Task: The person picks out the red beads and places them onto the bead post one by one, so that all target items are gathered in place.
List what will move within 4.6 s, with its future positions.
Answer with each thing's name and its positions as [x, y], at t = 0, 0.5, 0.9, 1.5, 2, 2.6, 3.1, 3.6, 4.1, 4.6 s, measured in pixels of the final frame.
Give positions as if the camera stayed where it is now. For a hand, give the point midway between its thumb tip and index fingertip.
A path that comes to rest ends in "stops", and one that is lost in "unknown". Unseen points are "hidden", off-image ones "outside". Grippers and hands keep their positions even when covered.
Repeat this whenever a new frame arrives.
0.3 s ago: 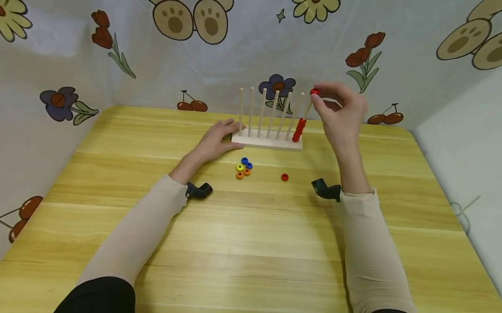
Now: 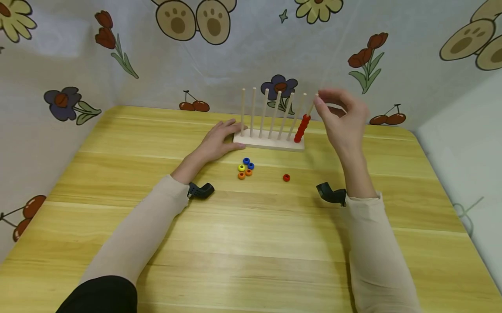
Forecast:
red bead: [286, 177] [286, 177] [286, 177] [286, 176] [286, 176] [292, 164] [309, 140] [327, 98] [319, 92] [315, 98]
right hand: [322, 94] [314, 131] [293, 170] [290, 177] [287, 177] [294, 167] [312, 140] [330, 98] [321, 91] [318, 96]

